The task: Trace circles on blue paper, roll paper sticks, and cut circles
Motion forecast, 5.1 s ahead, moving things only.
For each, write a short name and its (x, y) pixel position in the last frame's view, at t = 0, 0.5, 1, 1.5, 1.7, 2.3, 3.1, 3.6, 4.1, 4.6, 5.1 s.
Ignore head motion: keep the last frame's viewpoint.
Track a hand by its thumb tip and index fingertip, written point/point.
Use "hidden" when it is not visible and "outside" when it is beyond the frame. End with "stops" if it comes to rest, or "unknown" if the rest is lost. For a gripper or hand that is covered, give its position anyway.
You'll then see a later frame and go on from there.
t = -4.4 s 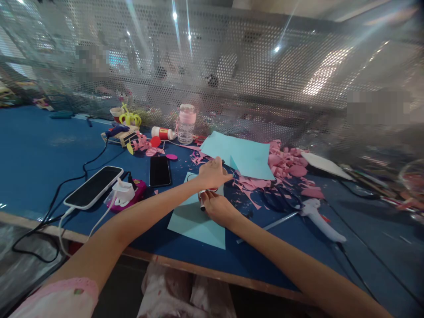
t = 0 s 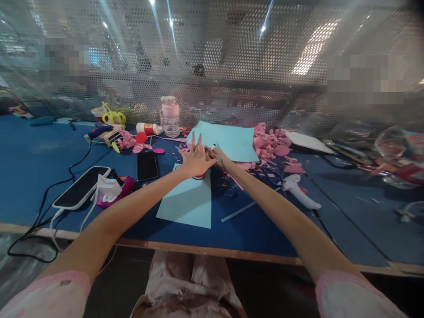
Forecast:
white marker with black end: (213, 148) (220, 153) (210, 145) (201, 138) (220, 135) (210, 168) (212, 163) (213, 148) (204, 170) (206, 171) (211, 168)
red paper cup: (198, 176) (198, 176) (198, 175) (199, 175) (195, 160) (177, 161) (175, 167) (187, 174) (185, 170) (187, 172) (190, 165)
light blue paper with traced circles: (189, 198) (189, 198) (189, 198) (189, 198) (189, 198) (189, 196) (188, 185) (198, 188) (197, 189) (197, 189) (201, 185)
left hand: (216, 159)/(207, 142) (217, 158)/(207, 141) (217, 158)/(203, 138) (215, 161)/(204, 146) (207, 149)/(196, 132) (190, 149)/(177, 137) (184, 153)/(169, 147) (200, 158)/(187, 153) (198, 170)/(188, 156) (200, 175)/(197, 155) (207, 159)/(194, 146)
right hand: (205, 147)/(208, 155) (214, 148)/(216, 158) unknown

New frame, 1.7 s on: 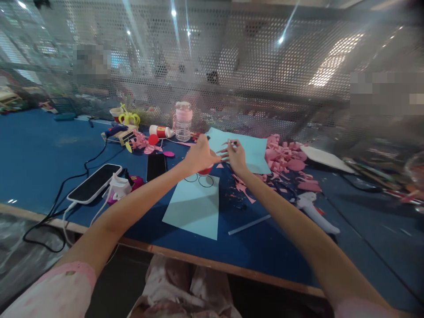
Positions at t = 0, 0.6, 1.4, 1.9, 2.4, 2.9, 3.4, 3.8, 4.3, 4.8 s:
white marker with black end: (233, 145) (219, 177) (221, 172) (223, 156) (213, 178) (215, 179) (220, 177) (218, 189) (221, 175) (218, 173)
red paper cup: (205, 168) (187, 167) (185, 172) (196, 181) (194, 177) (196, 179) (199, 172) (196, 163) (200, 184) (197, 187)
light blue paper with traced circles: (195, 206) (195, 204) (195, 192) (206, 197) (205, 197) (205, 197) (209, 194) (203, 190) (204, 192) (203, 188)
left hand: (218, 157)/(208, 140) (201, 157)/(189, 143) (195, 160)/(181, 152) (211, 166)/(197, 159) (207, 179)/(198, 163) (209, 183)/(208, 163) (218, 168)/(205, 153) (214, 153)/(201, 141) (220, 186)/(215, 166) (217, 186)/(209, 168)
right hand: (227, 141)/(225, 146) (208, 186)/(217, 172) (211, 177)/(219, 168) (213, 172)/(216, 167) (205, 196)/(204, 182) (204, 200)/(205, 176) (213, 199)/(212, 175) (201, 202)/(209, 182) (217, 202)/(219, 185) (217, 199)/(219, 182)

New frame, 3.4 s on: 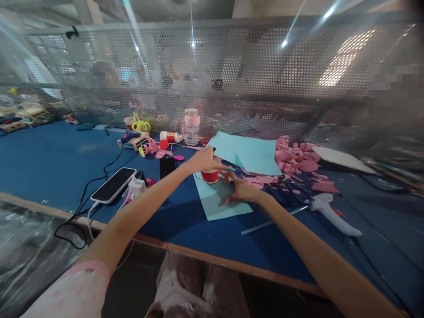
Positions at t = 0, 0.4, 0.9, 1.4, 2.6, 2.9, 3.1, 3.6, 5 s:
white marker with black end: (231, 178) (228, 190) (231, 177) (228, 175) (222, 206) (211, 204) (206, 207) (202, 207) (228, 199)
red paper cup: (210, 174) (207, 165) (211, 186) (208, 188) (206, 190) stops
light blue paper with traced circles: (220, 195) (214, 192) (215, 194) (214, 190) (209, 185) stops
left hand: (229, 169)/(215, 156) (224, 155)/(211, 144) (232, 187)/(225, 168) (228, 187)/(219, 170) (226, 184)/(218, 170) stops
right hand: (224, 200)/(222, 178) (213, 203)/(219, 184) (228, 203)/(229, 187) (228, 201)/(229, 184) (214, 203)/(210, 200) (204, 201)/(202, 203) (203, 202)/(198, 202) (200, 201)/(196, 203) (219, 198)/(220, 201)

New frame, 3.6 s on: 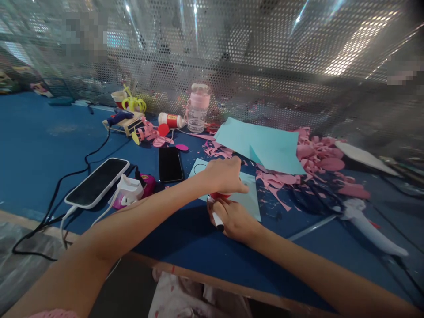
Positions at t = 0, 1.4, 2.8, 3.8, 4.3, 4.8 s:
white marker with black end: (217, 218) (254, 210) (249, 178) hidden hidden (199, 163)
left hand: (246, 189)/(236, 169) (245, 189)/(236, 169) (252, 183)/(240, 163) (262, 183)/(244, 165) (260, 182)/(244, 167) (261, 179)/(245, 169)
right hand: (215, 209)/(209, 211) (242, 208)/(241, 212) (238, 186)/(237, 182) unknown

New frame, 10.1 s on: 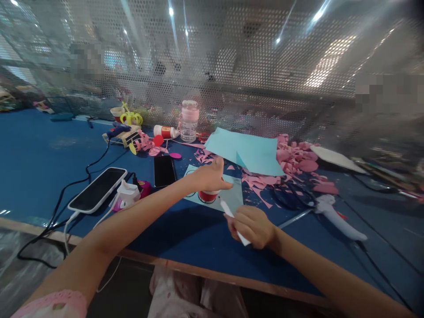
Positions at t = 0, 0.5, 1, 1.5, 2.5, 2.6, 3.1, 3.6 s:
white marker with black end: (235, 223) (241, 188) (233, 197) (246, 193) (206, 196) (207, 196) (225, 187) (231, 180)
red paper cup: (208, 194) (199, 170) (213, 177) (210, 178) (211, 181) stops
left hand: (231, 186)/(224, 167) (211, 155)/(197, 138) (229, 167)/(217, 151) (226, 165)/(211, 153) (224, 163)/(212, 154) (224, 163)/(211, 154) (225, 162)/(211, 153) (227, 156)/(213, 153)
right hand: (228, 220)/(229, 228) (239, 191)/(232, 184) (222, 209)/(223, 188) (241, 194)/(235, 189) (206, 196)/(201, 191) (206, 195)/(201, 191) (219, 187)/(223, 191) (225, 182)/(229, 182)

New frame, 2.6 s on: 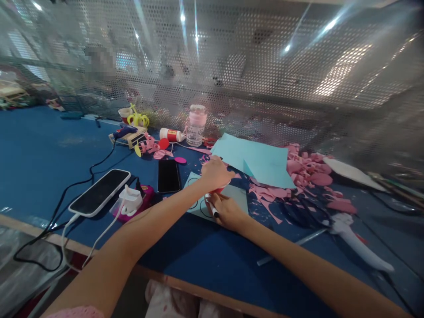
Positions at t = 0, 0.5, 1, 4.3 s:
white marker with black end: (212, 207) (233, 199) (238, 191) (270, 145)
left hand: (232, 173)/(218, 161) (233, 171)/(218, 161) (236, 165)/(220, 160) (238, 167)/(221, 153)
right hand: (211, 206)/(206, 201) (226, 199)/(230, 203) (232, 193)/(237, 193) (272, 144)/(269, 147)

